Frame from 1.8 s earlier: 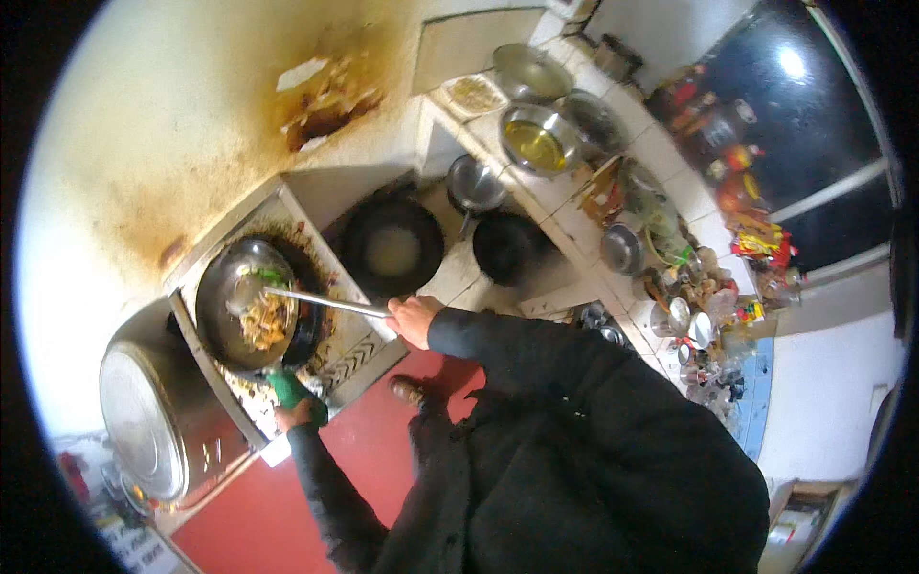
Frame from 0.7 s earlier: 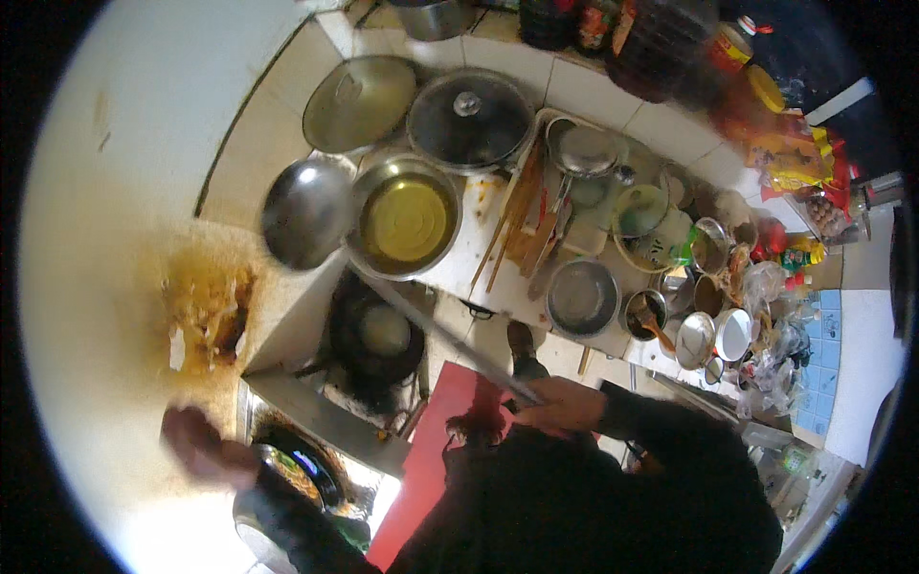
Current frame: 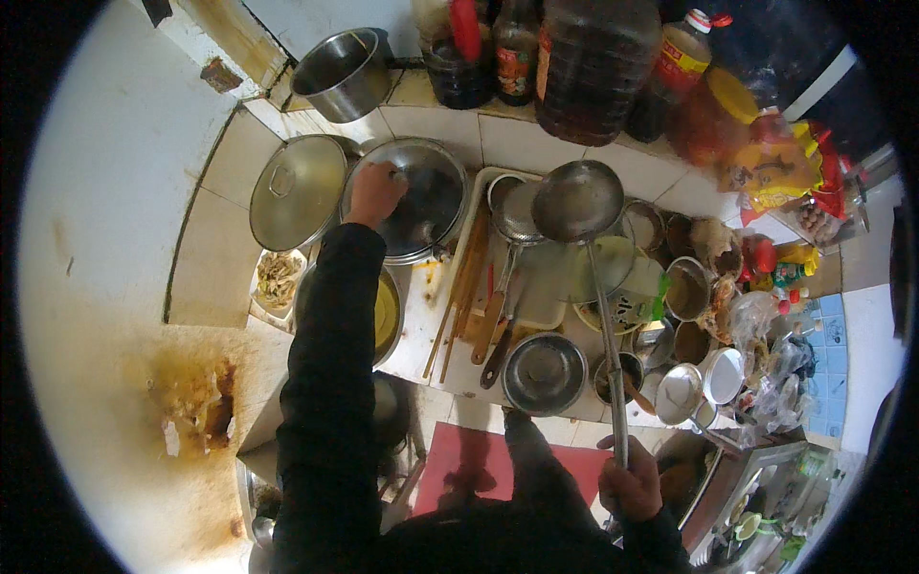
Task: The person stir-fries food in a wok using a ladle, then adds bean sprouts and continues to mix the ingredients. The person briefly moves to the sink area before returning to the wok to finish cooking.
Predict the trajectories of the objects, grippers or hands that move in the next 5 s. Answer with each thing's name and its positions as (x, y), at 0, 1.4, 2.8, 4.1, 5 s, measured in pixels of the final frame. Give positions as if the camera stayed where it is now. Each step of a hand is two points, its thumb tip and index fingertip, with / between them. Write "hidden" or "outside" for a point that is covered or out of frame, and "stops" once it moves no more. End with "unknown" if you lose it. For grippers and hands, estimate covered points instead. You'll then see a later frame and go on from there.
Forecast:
long-handled steel ladle: (599, 294) (397, 240) (355, 355) outside (296, 567)
round glass lid with knob: (406, 198) (312, 538) (315, 536) outside outside
left hand: (402, 186)/(394, 173) (299, 551)/(290, 541) (303, 556)/(291, 543) outside outside
right hand: (609, 464)/(604, 448) (503, 288)/(504, 267) (511, 316)/(510, 322) (326, 531)/(319, 523) (351, 547)/(333, 534)

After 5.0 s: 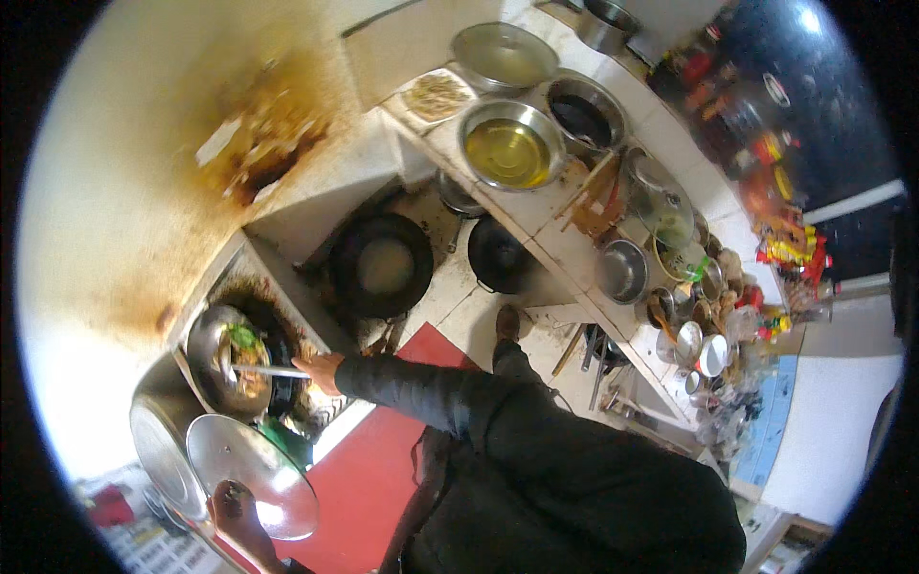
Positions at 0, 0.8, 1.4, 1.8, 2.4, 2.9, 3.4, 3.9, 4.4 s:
long-handled steel ladle: (261, 369) hidden hidden (329, 314) (243, 381) (204, 426) (209, 401) (229, 425) (214, 398)
wok with green-wrapped handle: (228, 362) (228, 362) (228, 362) (228, 362) (238, 355) (246, 345) stops
round glass lid with knob: (251, 476) (604, 107) (591, 113) (584, 111) stops
left hand: (243, 493)/(230, 482) (604, 101)/(603, 94) (594, 108)/(593, 102) (583, 124)/(583, 119) (305, 443)/(283, 451) (312, 434)/(300, 438) (310, 432)/(300, 436) (310, 436)/(299, 438) (314, 434)/(307, 434)
right hand: (319, 385)/(302, 362) (614, 351)/(610, 348) (624, 349)/(617, 345) (607, 294)/(602, 303) (340, 378)/(320, 354) (282, 385)/(251, 378) (296, 378)/(285, 364) (311, 419)/(308, 410) (311, 402)/(300, 387)

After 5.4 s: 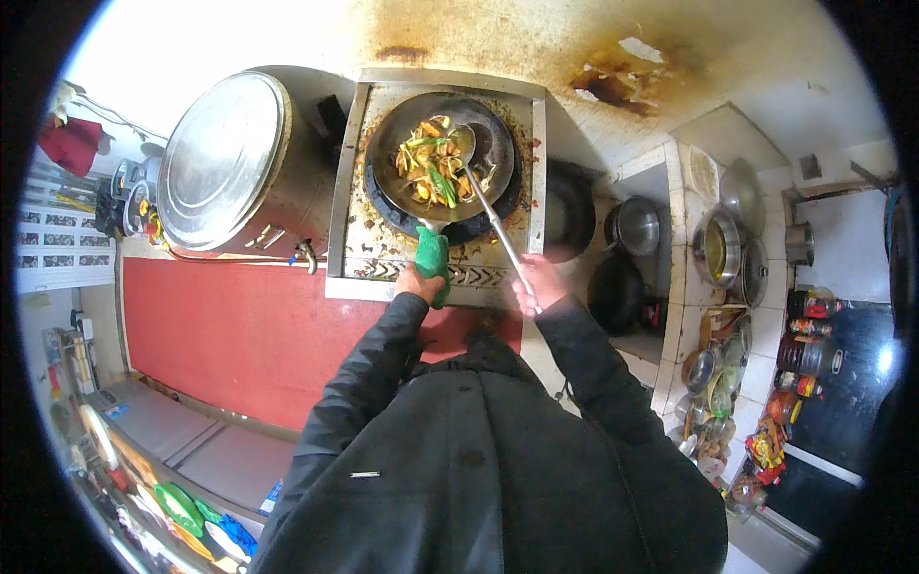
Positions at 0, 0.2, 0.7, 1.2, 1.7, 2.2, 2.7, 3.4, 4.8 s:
long-handled steel ladle: (485, 204) (476, 216) (485, 206) (492, 194) (502, 190) (482, 197) (507, 172) (515, 177) (504, 188)
right hand: (525, 268)/(522, 260) (532, 295)/(526, 282) (534, 279)/(532, 270) (564, 279)/(560, 263) (560, 284)/(559, 269) (537, 251)/(531, 247) (570, 254)/(567, 235) (629, 233)/(608, 201) (550, 260)/(552, 244)

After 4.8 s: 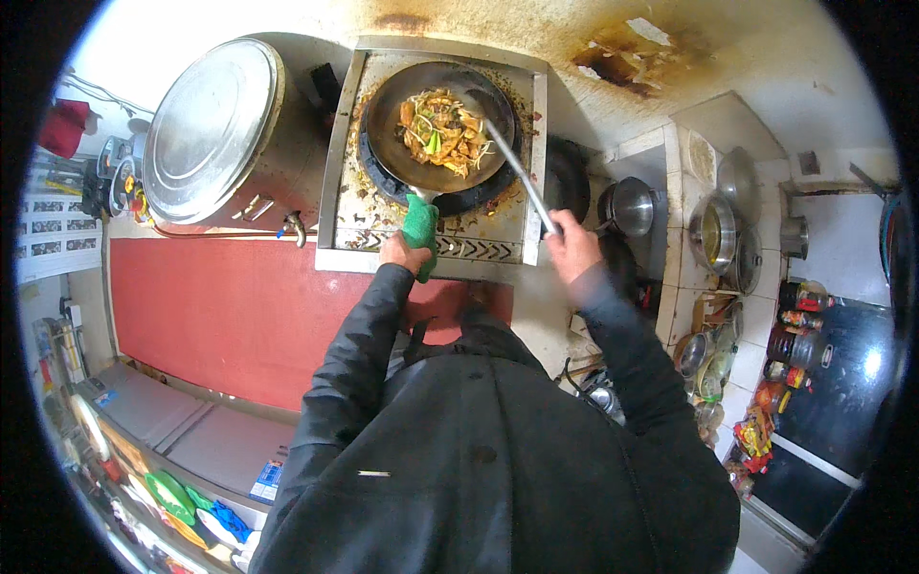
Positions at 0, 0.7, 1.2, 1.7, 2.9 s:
long-handled steel ladle: (510, 155) (517, 161) (500, 149) (471, 153) (478, 171)
right hand: (552, 234)/(554, 217) (576, 237)/(575, 221) (575, 218)/(571, 197) (539, 224)/(535, 207) (530, 260)/(529, 244)

